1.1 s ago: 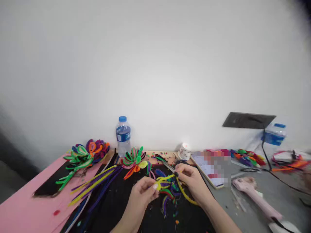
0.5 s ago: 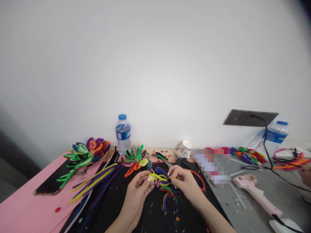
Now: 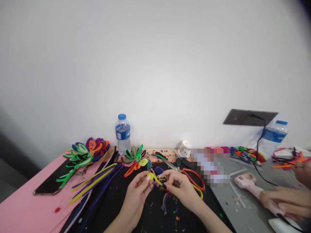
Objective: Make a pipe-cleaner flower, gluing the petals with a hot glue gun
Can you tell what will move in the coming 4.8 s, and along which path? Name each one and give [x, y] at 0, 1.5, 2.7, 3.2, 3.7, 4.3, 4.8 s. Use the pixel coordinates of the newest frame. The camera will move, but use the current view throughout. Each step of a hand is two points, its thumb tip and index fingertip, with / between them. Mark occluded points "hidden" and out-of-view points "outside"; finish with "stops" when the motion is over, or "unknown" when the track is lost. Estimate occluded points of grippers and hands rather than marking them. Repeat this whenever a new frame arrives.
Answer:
left hand: [150, 177]/[148, 173] [153, 180]/[151, 175] [158, 182]/[158, 180] [159, 183]/[159, 179] [157, 181]/[155, 182] [157, 182]/[157, 174] [157, 181]/[158, 177]
right hand: [166, 185]/[171, 190] [159, 197]/[162, 201] [159, 196]/[160, 199] [161, 191]/[163, 195] [163, 191]/[164, 195] [162, 189]/[164, 193] [163, 187]/[166, 191]

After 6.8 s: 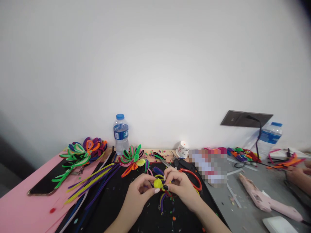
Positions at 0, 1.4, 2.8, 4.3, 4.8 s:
right hand: [164, 186]/[166, 188] [163, 192]/[165, 193] [164, 190]/[166, 191] [161, 189]/[163, 192] [159, 189]/[162, 193]

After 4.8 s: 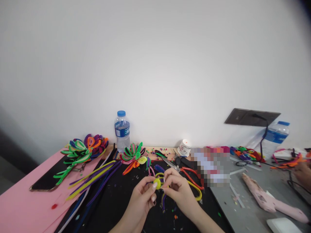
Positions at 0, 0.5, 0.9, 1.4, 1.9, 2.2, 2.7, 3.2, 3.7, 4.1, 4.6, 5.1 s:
yellow pipe cleaner with coiled petal: [157, 183] [155, 179] [152, 177] [152, 178] [153, 178] stops
left hand: [158, 184]/[156, 181] [155, 179]/[153, 177] [152, 177]/[150, 175] [152, 177]/[150, 175] [153, 179]/[151, 176] stops
right hand: [161, 188]/[164, 192] [159, 188]/[161, 192] [159, 188]/[154, 189] [161, 188]/[159, 193] [159, 190]/[157, 195] [159, 191]/[156, 197] [158, 191]/[155, 197] [161, 188]/[155, 189] [159, 188]/[155, 191] [158, 189]/[156, 193] stops

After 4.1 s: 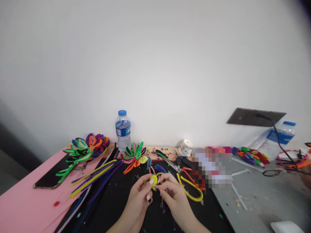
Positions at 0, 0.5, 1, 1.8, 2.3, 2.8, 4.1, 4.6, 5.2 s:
yellow pipe cleaner with coiled petal: [154, 180] [154, 180] [155, 180] [153, 178] [155, 179] [155, 179] [158, 184] stops
left hand: [155, 179]/[153, 176] [154, 179]/[153, 176] [154, 179]/[154, 176] [152, 178]/[151, 175] [154, 180]/[152, 176] [153, 180]/[151, 175] [156, 184]/[157, 182] stops

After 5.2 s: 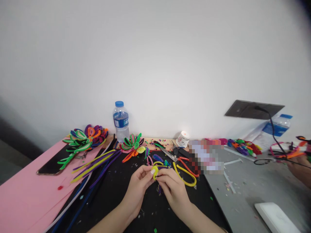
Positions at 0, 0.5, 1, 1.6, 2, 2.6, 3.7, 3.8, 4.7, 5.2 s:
left hand: [154, 171]/[155, 171] [154, 171]/[154, 171] [155, 172]/[154, 171] [154, 170]/[154, 170] [154, 171]/[155, 168] [154, 172]/[156, 170] [154, 171]/[155, 168] [155, 171]/[155, 169] [155, 170]/[156, 166] [160, 175]/[158, 172]
right hand: [161, 181]/[155, 181] [161, 180]/[155, 180] [162, 180]/[155, 179] [162, 179]/[155, 178] [162, 178]/[156, 178] [162, 179]/[156, 178] [163, 179]/[156, 179] [163, 179]/[156, 179] [163, 172]/[163, 172] [166, 169]/[166, 172]

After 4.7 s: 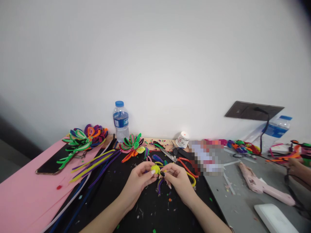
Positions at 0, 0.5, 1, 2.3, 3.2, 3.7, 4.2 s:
yellow pipe cleaner with coiled petal: [156, 170] [158, 175] [159, 176] [160, 175] [160, 175] [158, 171] [156, 169]
pink hot glue gun: [259, 185] [259, 185] [259, 185] [259, 185] [259, 185] [242, 173] [226, 163]
left hand: [155, 171]/[155, 166] [159, 175]/[157, 172] [159, 177]/[158, 176] [158, 175]/[158, 174] [159, 175]/[158, 174] [154, 171]/[154, 168] [154, 169]/[154, 166]
right hand: [163, 173]/[162, 172] [166, 169]/[165, 172] [168, 167]/[170, 172] [168, 168]/[171, 175] [193, 162]/[189, 155] unknown

